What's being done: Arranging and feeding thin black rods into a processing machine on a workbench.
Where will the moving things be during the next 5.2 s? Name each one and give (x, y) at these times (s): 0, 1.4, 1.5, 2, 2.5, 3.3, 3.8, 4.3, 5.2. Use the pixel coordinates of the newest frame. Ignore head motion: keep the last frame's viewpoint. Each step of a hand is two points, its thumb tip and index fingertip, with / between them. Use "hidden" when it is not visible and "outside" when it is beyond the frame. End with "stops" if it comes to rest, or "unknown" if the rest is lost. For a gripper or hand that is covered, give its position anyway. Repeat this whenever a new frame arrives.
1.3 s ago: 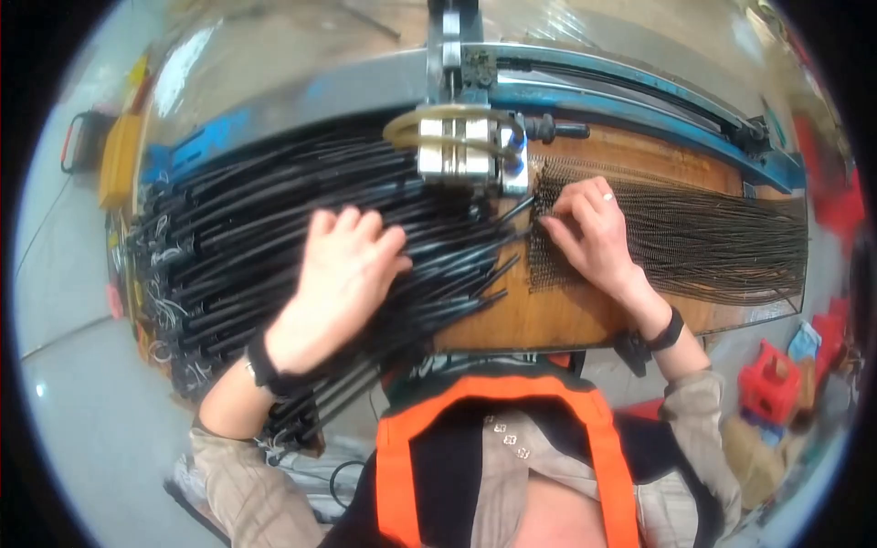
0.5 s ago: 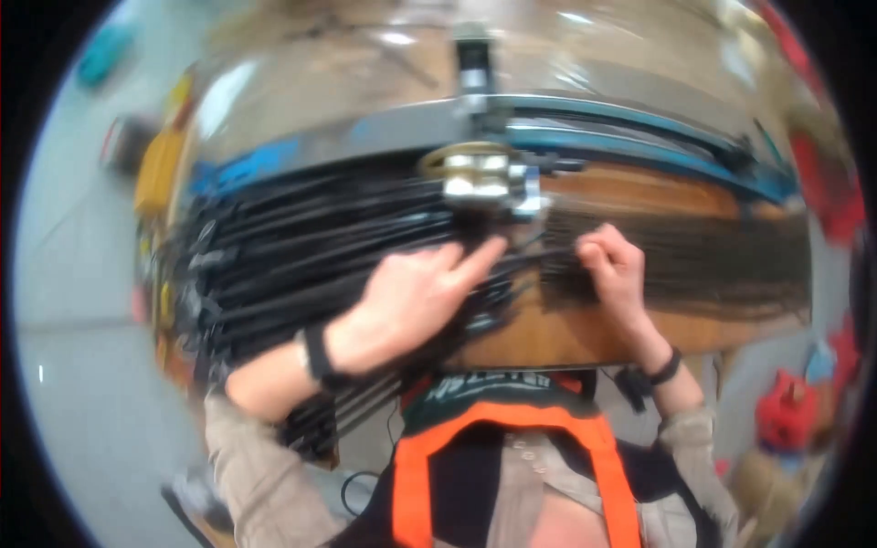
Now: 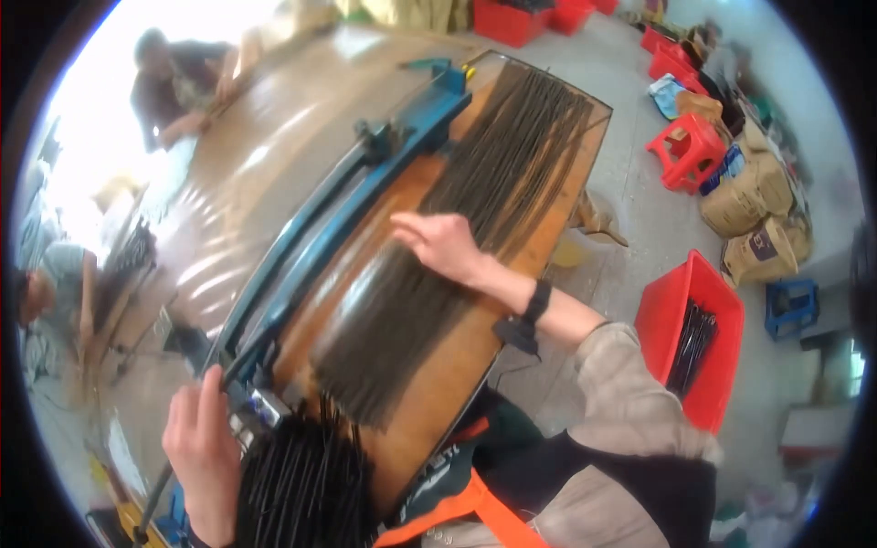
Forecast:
black rod with end fitting: (185, 438) (209, 408) (177, 434) (146, 472) (178, 498) (183, 489) (202, 424) (211, 409) (209, 391)
long thin coil spring: (459, 192) (385, 243) (373, 224) (201, 253) (165, 274) (268, 256) (298, 243) (285, 259) hidden
left hand: (216, 405)/(216, 369) (212, 386)/(217, 351) (202, 397)/(205, 365) (135, 487)/(118, 467) (162, 508)/(147, 495) (174, 496)/(161, 482) (204, 394)/(201, 396) (207, 389)/(207, 391) (202, 374)/(200, 370)
right hand: (379, 253)/(372, 219) (311, 327)/(291, 305) (318, 278)/(299, 264) (186, 371)/(181, 366) (180, 375)/(177, 367) (271, 260)/(263, 272) (355, 161)/(354, 158) (337, 219)/(311, 214) (336, 352)/(312, 339)

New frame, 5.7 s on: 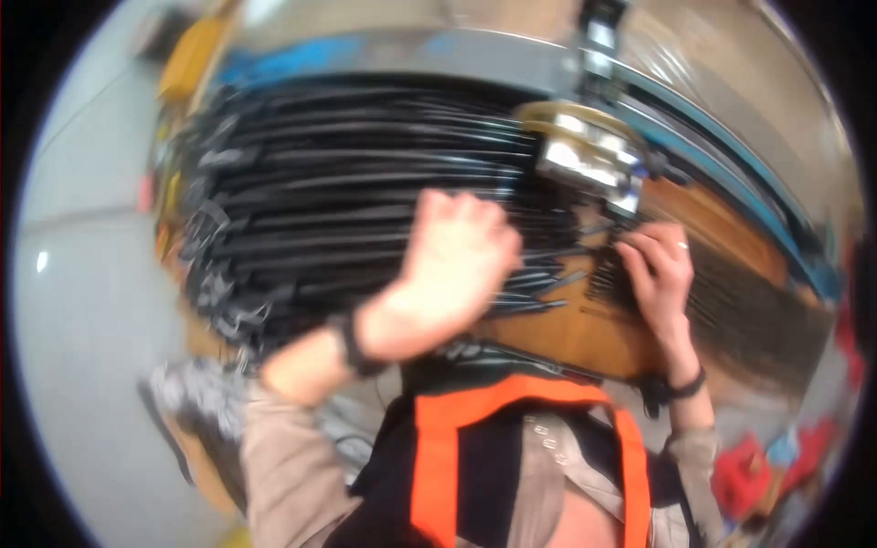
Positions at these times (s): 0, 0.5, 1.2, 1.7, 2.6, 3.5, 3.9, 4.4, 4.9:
black rod with end fitting: (440, 6) outside stops
black rod with end fitting: hidden (433, 284) (749, 202) (681, 78) outside (289, 25) (413, 12) (434, 20) (495, 34)
long thin coil spring: hidden (712, 293) (749, 267) (745, 231) (728, 156) (655, 77) (704, 135) (698, 134) hidden
left hand: (506, 258)/(490, 253) (528, 269)/(530, 259) (685, 156)/(718, 164) (651, 57)/(675, 56) outside (312, 39)/(322, 10) (537, 45)/(534, 34) (545, 50)/(524, 52) (537, 49)/(515, 50)
right hand: (624, 246)/(632, 238) (635, 241)/(625, 229) (741, 266)/(772, 244) (721, 128)/(731, 122) (734, 191)/(739, 178) (635, 63)/(629, 68) (781, 200)/(783, 200) (774, 204)/(778, 192) (671, 214)/(685, 192)

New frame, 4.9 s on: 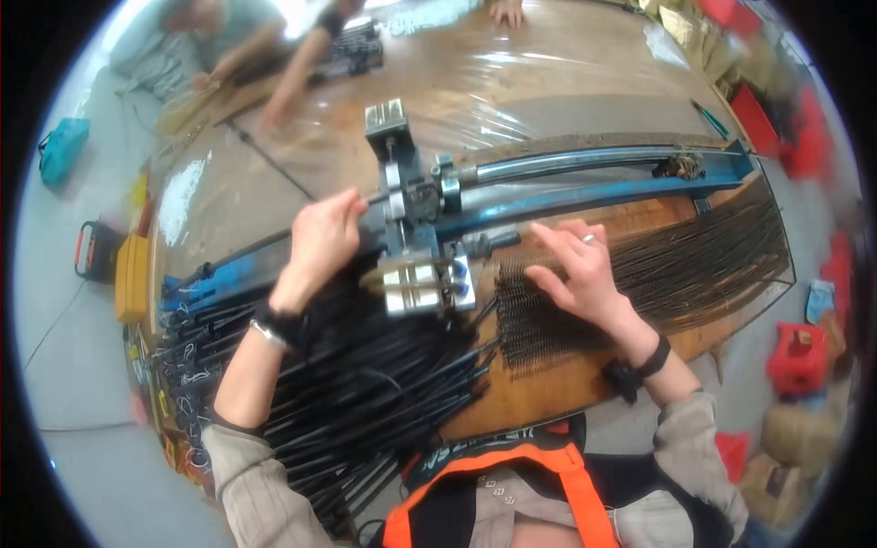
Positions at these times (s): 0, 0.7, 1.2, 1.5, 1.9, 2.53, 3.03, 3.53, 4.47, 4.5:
black rod with end fitting: (322, 219) (264, 178) (266, 178) (266, 178) hidden hidden hidden hidden hidden hidden
black rod with end fitting: hidden hidden (373, 400) (380, 394) (400, 365) (561, 234) (571, 219) (410, 219) (182, 218) (179, 211)
long thin coil spring: hidden hidden hidden (617, 304) (651, 284) (652, 251) (661, 235) (635, 240) (562, 175) (545, 164)
left hand: (365, 200)/(354, 208) (285, 184)/(292, 178) (425, 366)/(417, 362) (444, 368)/(439, 357) (449, 355)/(451, 334) (508, 230)/(544, 209) (539, 218)/(571, 205) (378, 217)/(418, 182) (199, 219)/(198, 188) (179, 214)/(177, 186)
right hand: (535, 257)/(534, 232) (522, 334)/(513, 306) (532, 300)/(529, 295) (543, 311)/(527, 303) (547, 304)/(535, 296) (627, 253)/(639, 214) (656, 220)/(673, 197) (599, 253)/(605, 215) (555, 199)/(553, 185) (539, 194)/(537, 181)

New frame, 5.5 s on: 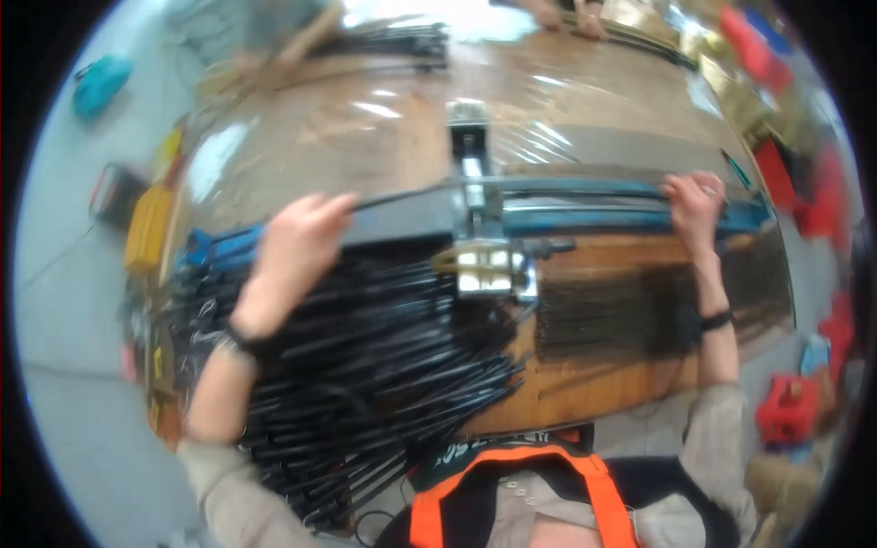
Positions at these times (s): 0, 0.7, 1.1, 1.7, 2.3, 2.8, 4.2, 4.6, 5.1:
black rod with end fitting: (308, 216) (348, 201) (379, 195) (398, 190) (389, 138) (383, 99) stops
black rod with end fitting: hidden hidden hidden hidden hidden (422, 381) (526, 228) (465, 211) (327, 162)
long thin coil spring: (582, 185) (601, 187) (554, 186) hidden hidden hidden hidden hidden hidden
long thin coil spring: hidden hidden hidden hidden hidden (648, 318) (631, 269) (661, 267) (645, 221)
left hand: (335, 217)/(346, 198) (441, 190)/(427, 193) (434, 190)/(419, 196) (445, 179)/(438, 184) (436, 383)/(428, 380) (476, 371)/(471, 361) (547, 236)/(591, 230) (508, 229)/(554, 214) (352, 175)/(378, 137)
right hand: (672, 187)/(666, 185) (689, 203)/(690, 197) (609, 269)/(608, 250) (564, 253)/(567, 233) (566, 357)/(551, 351) (558, 337)/(548, 324) (656, 255)/(667, 236) (633, 272)/(644, 246) (641, 240)/(648, 224)

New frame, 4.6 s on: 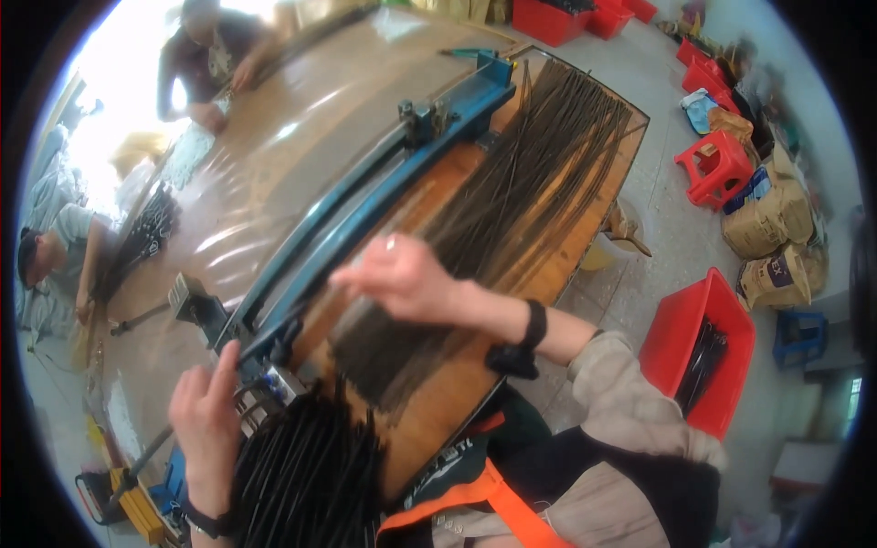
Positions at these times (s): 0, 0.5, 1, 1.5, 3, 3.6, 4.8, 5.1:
black rod with end fitting: (192, 411) (144, 432) (169, 478) (183, 458) (224, 376) (223, 381) (146, 345) (146, 345)
long thin coil spring: (404, 240) (366, 214) (191, 246) (223, 287) (313, 232) hidden hidden hidden
left hand: (233, 380)/(241, 343) (152, 432)/(137, 407) (152, 496)/(137, 479) (164, 476)/(151, 460) (220, 362)/(216, 371) (216, 368)/(214, 375) (326, 466)/(316, 460) (328, 462)/(316, 453)
right hand: (353, 297)/(334, 274) (351, 252)/(341, 235) (202, 349)/(203, 341) (210, 337)/(213, 336) (378, 174)/(365, 161) (321, 329)/(307, 318) (370, 389)/(367, 382) (364, 380)/(364, 377)

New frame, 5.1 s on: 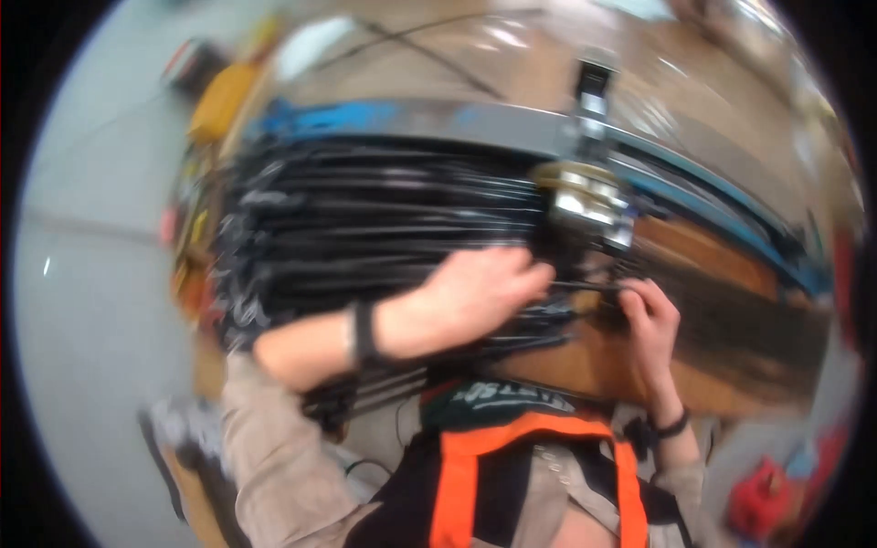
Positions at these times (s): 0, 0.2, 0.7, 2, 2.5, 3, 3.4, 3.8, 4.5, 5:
black rod with end fitting: (466, 285) (495, 272) (592, 203) outside (302, 100) (351, 107) (453, 100) (463, 103) (491, 105) (507, 104)
long thin coil spring: (713, 315) (703, 325) (730, 309) (730, 199) (616, 19) (675, 143) (693, 176) (687, 173) hidden hidden
left hand: (527, 294)/(532, 278) (527, 289)/(552, 264) (586, 216)/(611, 210) (410, 4)/outside (296, 104)/(301, 81) (361, 109)/(363, 92) (546, 118)/(532, 112) (552, 117)/(540, 117) (536, 112)/(523, 113) (549, 109)/(548, 108)
right hand: (622, 292)/(620, 289) (607, 298)/(615, 285) (683, 285)/(705, 260) (718, 223)/(721, 212) (568, 103)/(570, 97) (670, 151)/(671, 150) (765, 222)/(768, 222) (761, 216)/(765, 217) (673, 242)/(684, 221) (647, 236)/(654, 205)

